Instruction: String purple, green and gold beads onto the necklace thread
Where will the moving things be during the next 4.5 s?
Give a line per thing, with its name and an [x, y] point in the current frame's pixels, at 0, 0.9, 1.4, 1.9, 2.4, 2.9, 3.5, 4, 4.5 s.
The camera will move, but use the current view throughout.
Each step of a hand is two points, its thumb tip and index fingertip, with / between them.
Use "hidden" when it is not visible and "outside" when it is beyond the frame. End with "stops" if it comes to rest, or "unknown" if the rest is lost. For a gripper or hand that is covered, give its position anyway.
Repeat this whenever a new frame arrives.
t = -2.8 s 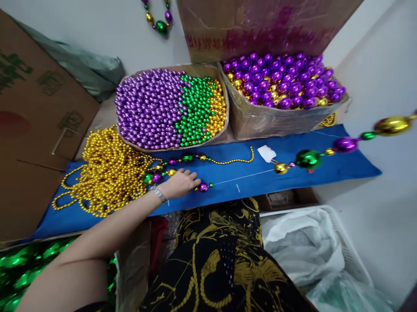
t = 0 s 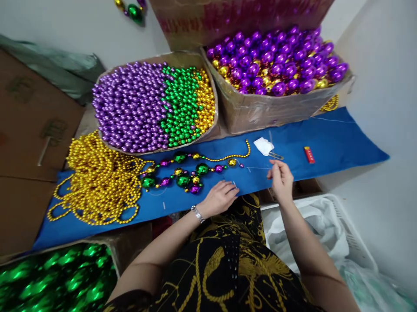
long beading needle: [272, 150] [305, 132] [339, 132] [283, 142] [260, 147] [259, 148] [258, 149] [268, 145] [260, 148]
left hand: [235, 197]/[238, 190] [220, 177]/[223, 171] [238, 178]/[243, 172] [230, 179]/[232, 169] [234, 196]/[242, 191] [233, 192]/[235, 185] [231, 193]/[235, 186] [223, 198]/[228, 193] [237, 203]/[238, 186]
right hand: [274, 166]/[268, 162] [297, 159]/[292, 155] [321, 158]/[313, 156] unknown

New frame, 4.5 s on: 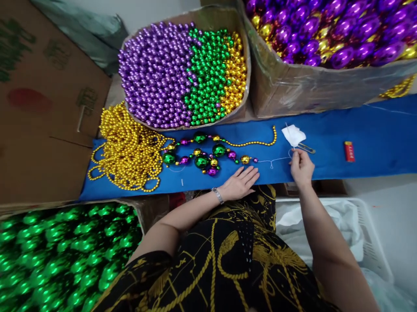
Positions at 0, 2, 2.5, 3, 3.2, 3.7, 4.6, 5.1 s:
long beading needle: [290, 138] hidden hidden hidden [227, 149] [201, 175] [216, 170] [219, 171]
large green oval bead: hidden hidden hidden hidden hidden [158, 164] [178, 166] [196, 171]
left hand: [254, 191]/[258, 176] [247, 170]/[253, 162] [145, 173]/[144, 173] [130, 209]/[120, 205] [128, 211]/[116, 209] [150, 164]/[158, 156] [166, 163]/[187, 156] [195, 174]/[203, 159]

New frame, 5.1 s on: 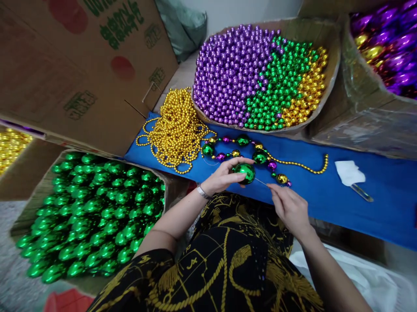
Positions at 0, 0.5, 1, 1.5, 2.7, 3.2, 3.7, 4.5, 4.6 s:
long beading needle: [260, 181] [261, 183] [262, 184] [263, 184] hidden hidden hidden [326, 169] [323, 166]
large green oval bead: [244, 173] [247, 176] [249, 175] [254, 177] hidden hidden [389, 195] [328, 183] [324, 182]
left hand: [246, 176]/[253, 164] [248, 176]/[255, 165] [250, 175]/[254, 165] [258, 179]/[262, 165] [253, 132]/[252, 129] [260, 136]/[260, 133] [261, 112]/[262, 108] [297, 119]/[301, 116] [299, 117]/[306, 114]

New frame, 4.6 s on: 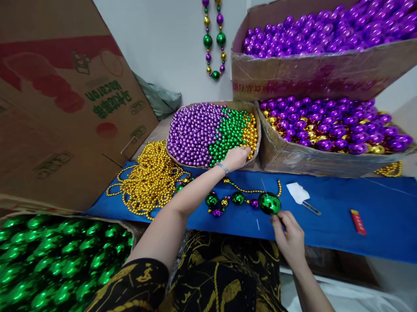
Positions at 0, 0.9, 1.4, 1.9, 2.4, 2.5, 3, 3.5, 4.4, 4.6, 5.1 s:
purple, green and gold bead necklace: [225, 199] [225, 199] [225, 199] [225, 199] [225, 199] [225, 199] [225, 199] [217, 197] [221, 197] [212, 191] [212, 191]
long beading needle: [265, 191] [247, 198] [247, 200] [246, 200] [252, 211] [253, 212] [252, 201] [324, 188] [355, 189] [345, 192] [327, 193]
large green oval bead: [269, 204] [255, 209] [255, 210] [255, 210] [250, 211] [250, 212] [253, 214] [254, 212] stops
small gold bead: hidden [238, 183] [236, 184] [234, 187] [243, 201] [245, 204] hidden hidden hidden [265, 215] [265, 215]
left hand: [245, 156]/[249, 153] [237, 182]/[240, 178] [236, 183]/[239, 180] [234, 184]/[237, 182] [243, 201]/[242, 198] [246, 205]/[243, 204] [250, 195]/[251, 194] [265, 225]/[267, 212] [289, 235]/[286, 230] [290, 178]/[291, 179] [330, 150]/[332, 143]
right hand: [275, 217]/[272, 220] [263, 225]/[259, 222] [263, 224]/[258, 222] [264, 225]/[260, 219] [257, 221]/[255, 216] [258, 221]/[256, 214] [255, 208]/[250, 203] [303, 208]/[296, 202] [330, 216]/[330, 205] [326, 218]/[323, 209] [319, 220]/[315, 210]

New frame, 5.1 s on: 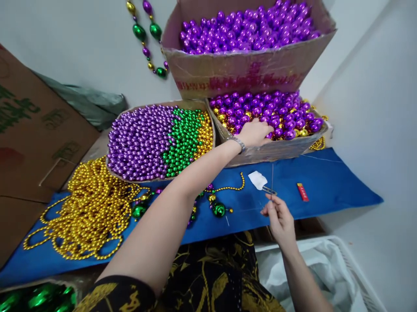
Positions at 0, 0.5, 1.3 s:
long beading needle: [272, 179] [238, 189] [226, 198]
purple oval bead: hidden [226, 167] [214, 185]
left hand: [270, 140]/[271, 133] [221, 161]/[224, 163] [212, 184]/[214, 176]
right hand: [269, 205]/[266, 196] [247, 213]/[243, 205] [234, 216]/[230, 209]

